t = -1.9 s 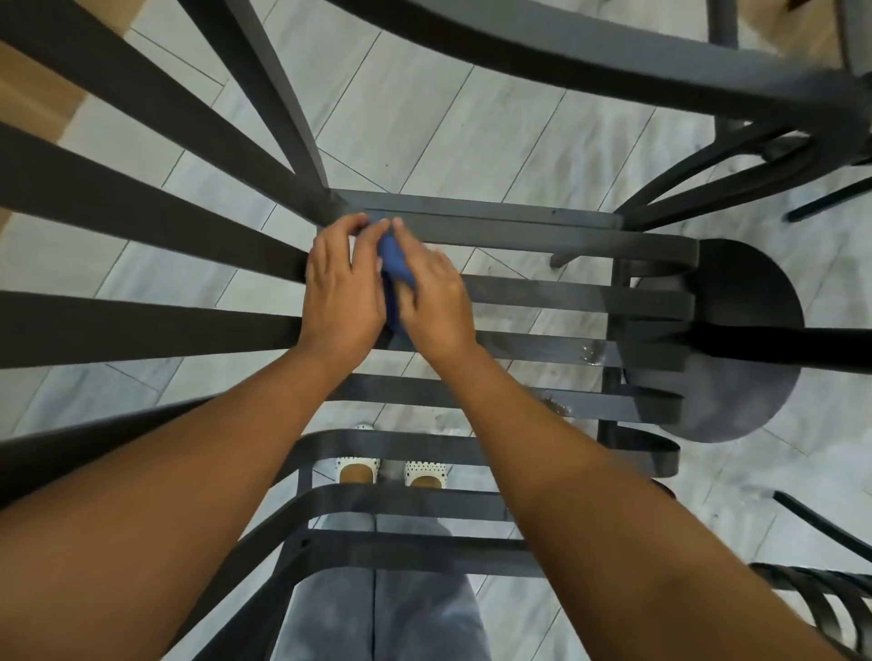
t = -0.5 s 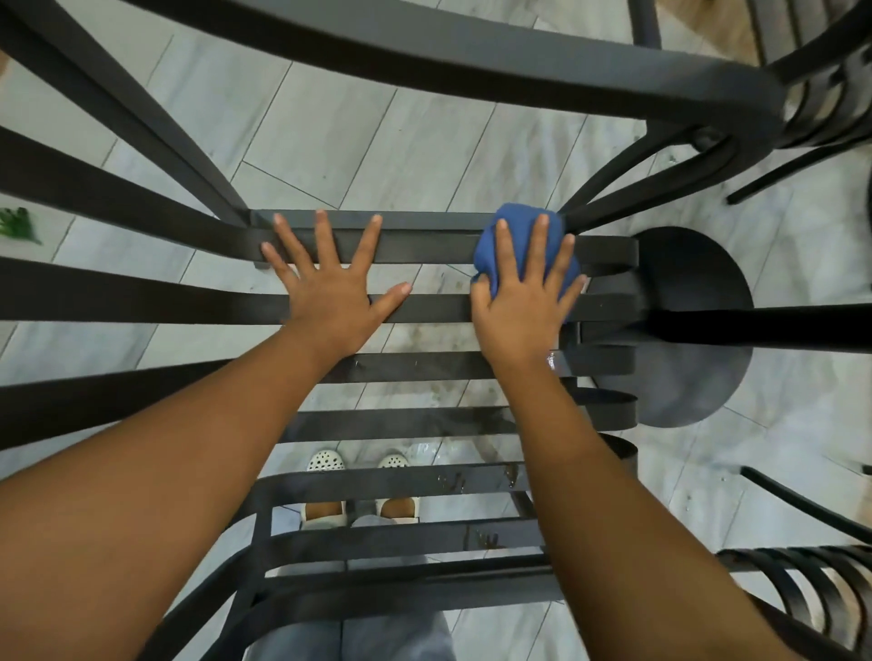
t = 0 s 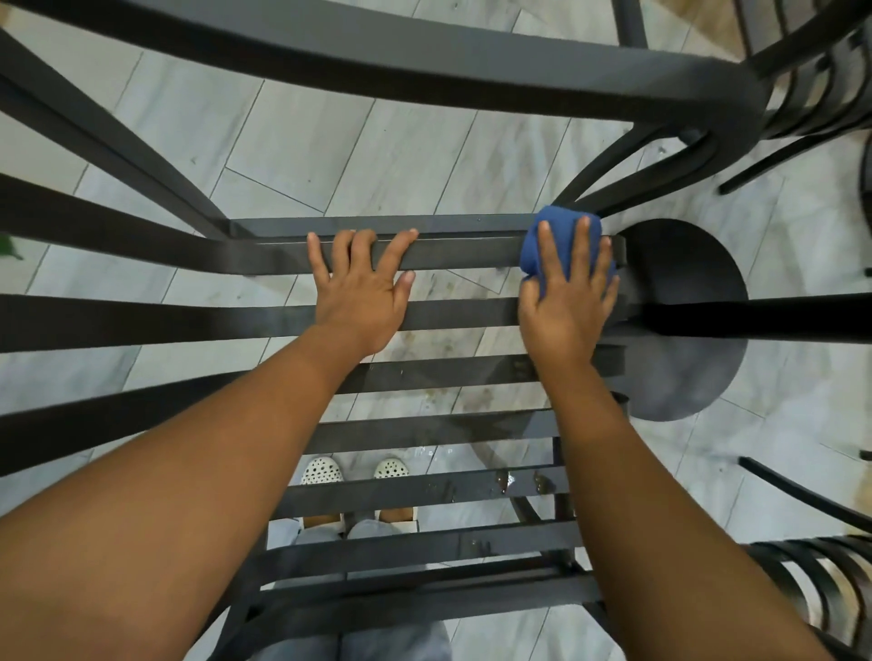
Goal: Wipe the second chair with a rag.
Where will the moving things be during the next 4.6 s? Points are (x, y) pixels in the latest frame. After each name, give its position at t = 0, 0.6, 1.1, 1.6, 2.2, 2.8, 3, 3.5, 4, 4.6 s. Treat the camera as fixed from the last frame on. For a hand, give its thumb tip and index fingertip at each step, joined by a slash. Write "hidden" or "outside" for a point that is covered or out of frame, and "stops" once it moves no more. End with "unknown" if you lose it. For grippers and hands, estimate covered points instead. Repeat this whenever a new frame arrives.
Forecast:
blue rag: (565, 253) (565, 250) (464, 309) (482, 304) (548, 303) (500, 302) (460, 304) (443, 311) (477, 298) (487, 355)
left hand: (407, 264)/(408, 220) (411, 263)/(402, 231) (409, 270)/(397, 231) (391, 257)/(403, 224) (382, 268)/(380, 232) (366, 320)/(345, 295) (370, 322)/(337, 305) (385, 327)/(346, 308) stops
right hand: (531, 276)/(549, 221) (544, 270)/(552, 221) (427, 328)/(458, 273) (448, 334)/(458, 277) (517, 319)/(542, 266) (460, 322)/(485, 268) (438, 339)/(442, 283) (411, 346)/(423, 290) (440, 330)/(464, 270) (445, 394)/(465, 332)

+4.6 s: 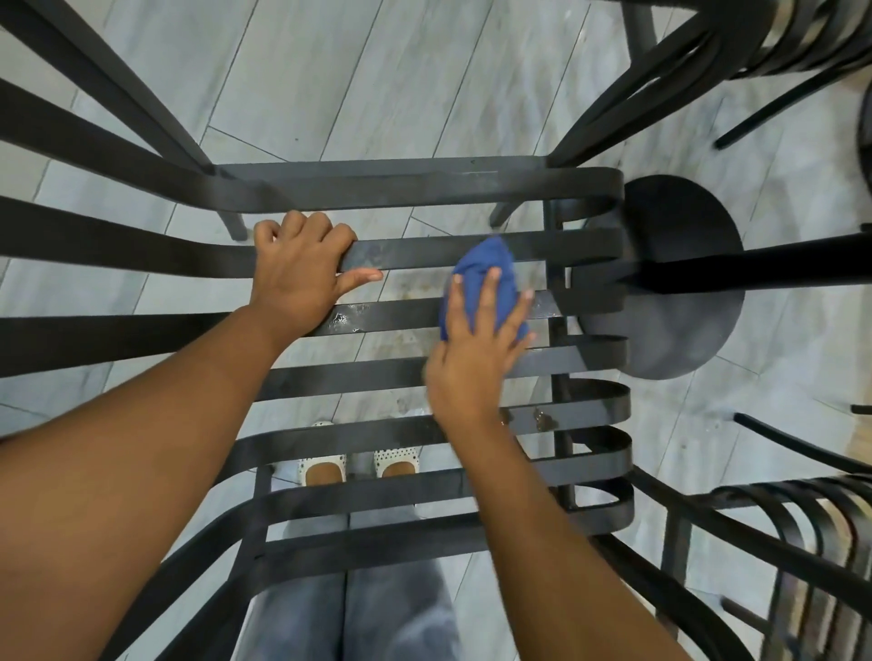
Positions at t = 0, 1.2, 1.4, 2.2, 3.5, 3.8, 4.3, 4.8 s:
blue rag: (486, 290) (594, 311) (446, 342) (452, 381) (394, 409) (280, 424) (395, 403) (314, 414)
left hand: (375, 267)/(336, 249) (376, 266)/(335, 249) (377, 265)/(335, 248) (375, 265)/(333, 245) (472, 381)/(465, 349) (357, 391)/(355, 358) (468, 402)/(467, 349) (355, 359)/(364, 337)
right hand: (444, 333)/(463, 266) (555, 361)/(581, 290) (429, 397)/(431, 315) (450, 456)/(425, 370) (474, 300)/(502, 303) (473, 296)/(498, 297) (479, 294)/(513, 233) (478, 294)/(514, 229)

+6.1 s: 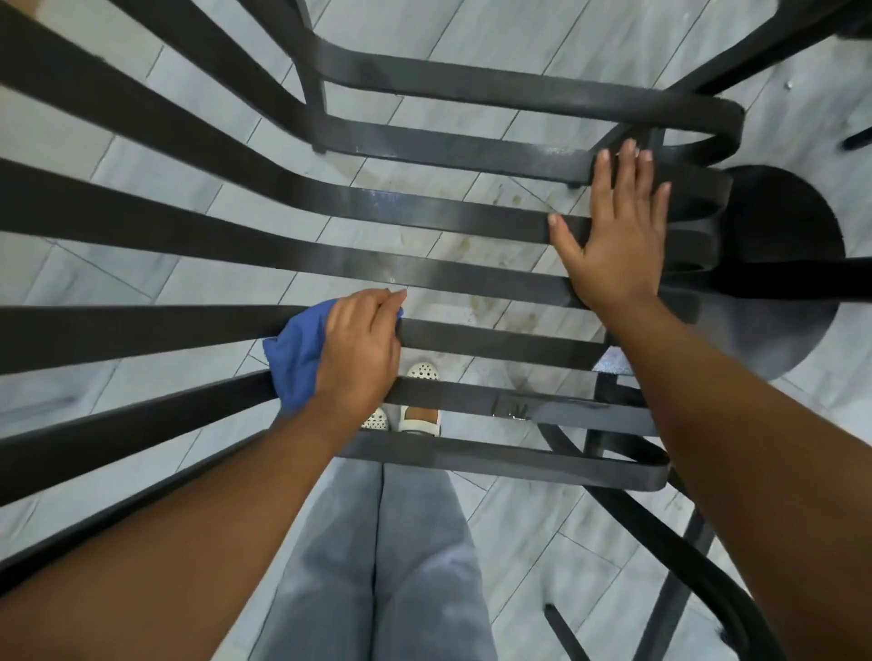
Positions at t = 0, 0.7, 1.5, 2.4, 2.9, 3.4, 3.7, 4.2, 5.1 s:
blue rag: (316, 352) (342, 362) (478, 376) (509, 359) (640, 366) (528, 372) (519, 405) (520, 409) (623, 432)
left hand: (385, 323)/(391, 300) (405, 347)/(416, 287) (450, 350)/(455, 318) (449, 351)/(419, 329) (456, 341)/(440, 306) (455, 341)/(439, 311) (457, 343)/(440, 310) (454, 343)/(435, 314) (456, 343)/(441, 307)
right hand: (556, 211)/(608, 149) (560, 207)/(611, 146) (493, 370)/(503, 321) (456, 388)/(487, 311) (589, 392)/(642, 321) (496, 440)/(499, 341) (486, 480)/(495, 359) (485, 476)/(490, 371) (573, 490)/(589, 382)

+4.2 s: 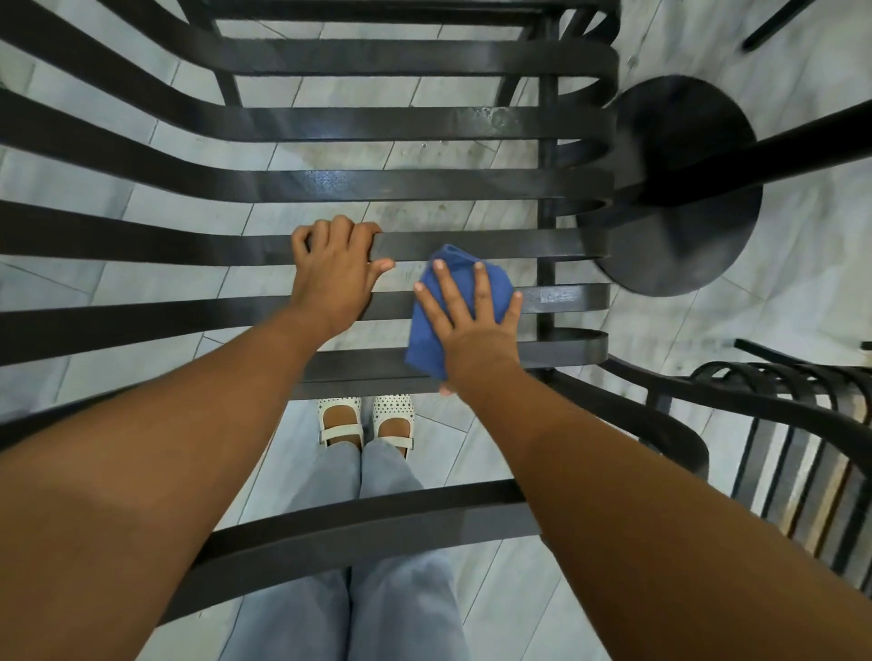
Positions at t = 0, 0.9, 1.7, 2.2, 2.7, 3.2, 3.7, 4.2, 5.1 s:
blue rag: (458, 308) (557, 312) (410, 312) (349, 322) (314, 320) (293, 326) (324, 323) (429, 327) (262, 308)
left hand: (385, 257)/(364, 234) (387, 256)/(368, 226) (328, 243)/(329, 187) (319, 207)/(312, 148) (321, 191)/(310, 159) (332, 196)/(317, 167) (332, 193)/(318, 167) (315, 222)/(312, 159) (191, 282)/(203, 237)
right hand: (438, 381)/(422, 275) (523, 379)/(518, 272) (376, 382)/(351, 297) (344, 381)/(302, 324) (301, 373)/(271, 322) (281, 383)/(242, 322) (314, 381)/(271, 324) (444, 389)/(386, 337) (272, 254)/(286, 267)

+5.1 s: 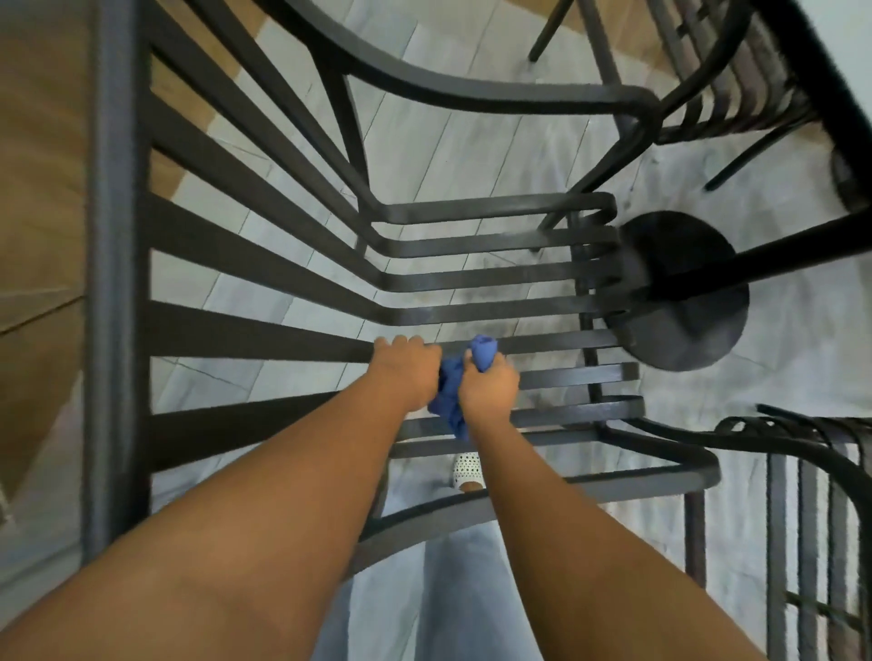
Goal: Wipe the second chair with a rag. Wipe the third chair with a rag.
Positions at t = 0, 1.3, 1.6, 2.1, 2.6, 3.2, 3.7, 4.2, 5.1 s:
blue rag: (459, 384) (446, 191) (431, 152) (449, 107) outside outside outside outside outside
left hand: (432, 373)/(428, 350) (396, 173)/(455, 92) (400, 131)/(447, 81) (440, 57)/(439, 71) outside outside outside outside outside
right hand: (467, 357)/(466, 363) (452, 232)/(530, 180) (442, 173)/(505, 150) (467, 111)/(516, 123) outside outside outside outside outside

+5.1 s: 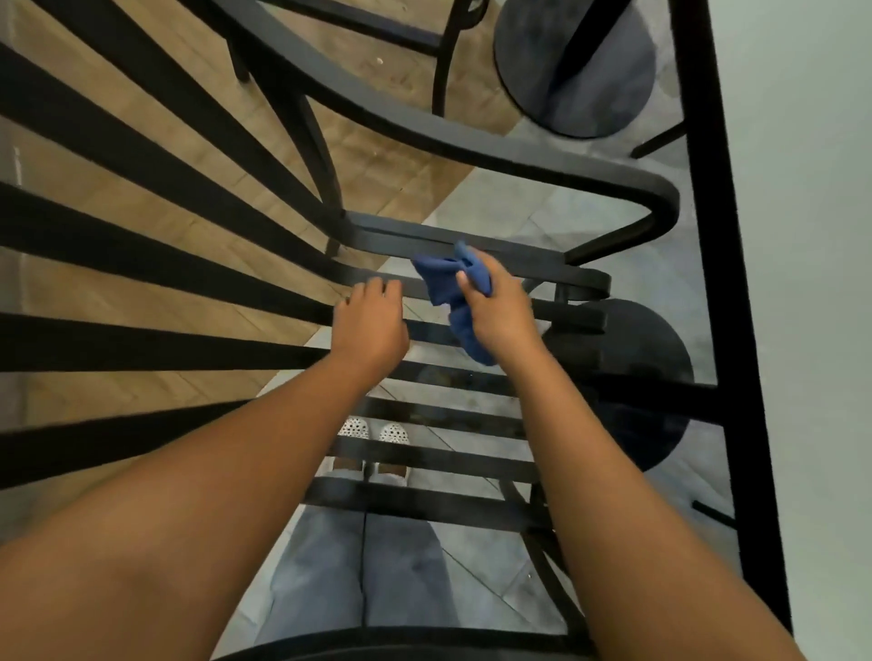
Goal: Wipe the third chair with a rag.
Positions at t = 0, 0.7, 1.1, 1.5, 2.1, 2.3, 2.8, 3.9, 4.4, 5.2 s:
blue rag: (458, 293) (384, 285) (392, 290) (437, 299) (474, 308) (447, 307) (509, 313) (448, 274) (466, 296) (455, 343)
left hand: (399, 315)/(395, 277) (363, 275)/(367, 247) (365, 274)/(365, 246) (362, 284)/(365, 239) (352, 282)/(345, 257) (349, 287)/(347, 259) (370, 282)/(359, 264) (415, 297)/(407, 270) stops
right hand: (463, 267)/(464, 241) (356, 309)/(381, 245) (347, 300)/(379, 246) (412, 304)/(433, 258) (446, 310)/(464, 268) (416, 300)/(443, 260) (485, 311)/(510, 277) (450, 281)/(437, 238) (448, 306)/(469, 254) (428, 350)/(462, 297)

